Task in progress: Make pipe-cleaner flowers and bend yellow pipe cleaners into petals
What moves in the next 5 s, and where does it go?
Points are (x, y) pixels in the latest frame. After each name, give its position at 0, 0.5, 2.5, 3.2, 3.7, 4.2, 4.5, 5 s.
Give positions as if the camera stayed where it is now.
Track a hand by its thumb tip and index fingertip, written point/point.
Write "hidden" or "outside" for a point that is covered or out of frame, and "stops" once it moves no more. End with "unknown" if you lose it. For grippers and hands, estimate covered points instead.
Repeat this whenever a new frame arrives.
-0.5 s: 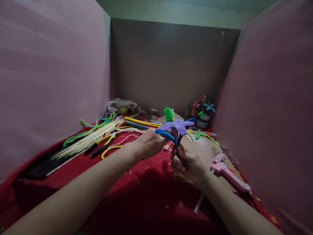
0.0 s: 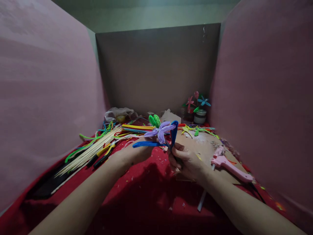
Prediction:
pipe-cleaner flower bouquet: (163, 135) (161, 136) (158, 133) (158, 132) (166, 130) (169, 133) (166, 134) (169, 129)
right hand: (172, 149)/(172, 153) (171, 149)/(171, 154) (166, 151)/(167, 152) (167, 150)/(167, 153) (168, 149)/(166, 149) (169, 148)/(167, 144) (168, 149)/(165, 144) (173, 144)/(173, 146)

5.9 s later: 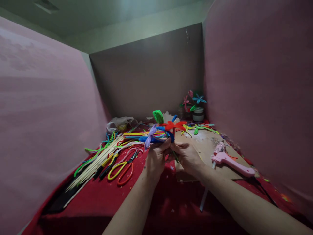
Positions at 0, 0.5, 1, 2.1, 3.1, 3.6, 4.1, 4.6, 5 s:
pipe-cleaner flower bouquet: (162, 131) (166, 134) (165, 136) (166, 122) (164, 135) (164, 136) (164, 136) (170, 132) (170, 125)
left hand: (170, 140)/(170, 147) (171, 143)/(172, 151) (168, 143)/(167, 144) (174, 136)/(173, 142) (157, 129)/(155, 125) (155, 130)/(155, 126) (152, 123)/(151, 122) (128, 125)/(128, 126) (152, 136)/(151, 139)
right hand: (170, 145)/(167, 148) (174, 140)/(176, 143) (172, 143)/(173, 143) (166, 138)/(165, 140) unknown

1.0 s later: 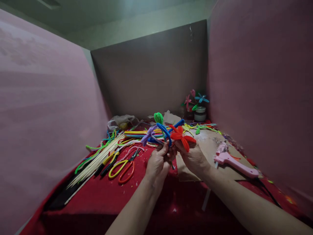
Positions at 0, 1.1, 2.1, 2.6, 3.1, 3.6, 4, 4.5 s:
pipe-cleaner flower bouquet: (167, 134) (168, 121) (167, 134) (167, 135) (167, 135) (172, 131) (172, 124) (171, 124)
left hand: (171, 142)/(169, 143) (177, 135)/(176, 141) (160, 127)/(157, 123) (158, 128)/(158, 125) (154, 121)/(153, 121) (130, 123)/(129, 124) (153, 135)/(152, 138) (174, 147)/(175, 151)
right hand: (175, 142)/(176, 142) (169, 137)/(167, 139) unknown

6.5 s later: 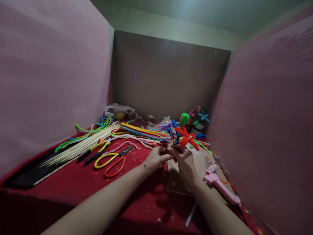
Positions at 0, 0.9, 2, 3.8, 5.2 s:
pipe-cleaner flower bouquet: (180, 134) (176, 134) (170, 131) (175, 160) (167, 146)
left hand: (174, 156)/(172, 158) (174, 156)/(173, 159) (172, 153)/(169, 155) (180, 155)/(178, 154) (169, 145)/(172, 142)
right hand: (171, 149)/(173, 152) (172, 149)/(170, 152) (182, 160)/(178, 158) unknown

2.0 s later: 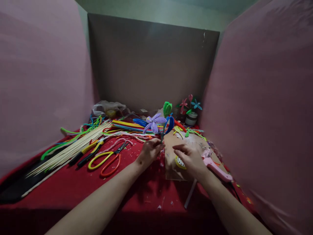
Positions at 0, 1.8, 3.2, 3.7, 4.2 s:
pipe-cleaner flower bouquet: (163, 123) (168, 151) (161, 139) stops
pink hot glue gun: (214, 166) (214, 166) hidden (194, 154) (194, 154)
left hand: (166, 144)/(164, 147) (173, 146)/(171, 145) (163, 137)/(165, 134) stops

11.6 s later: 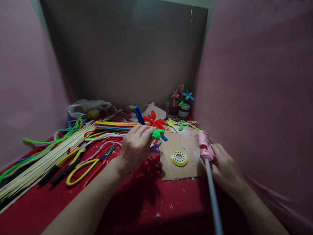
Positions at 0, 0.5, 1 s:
pipe-cleaner flower bouquet: (154, 131) (153, 130) (151, 141)
right hand: (206, 155)/(201, 140) (204, 153)/(203, 147) (181, 141)/(176, 133)

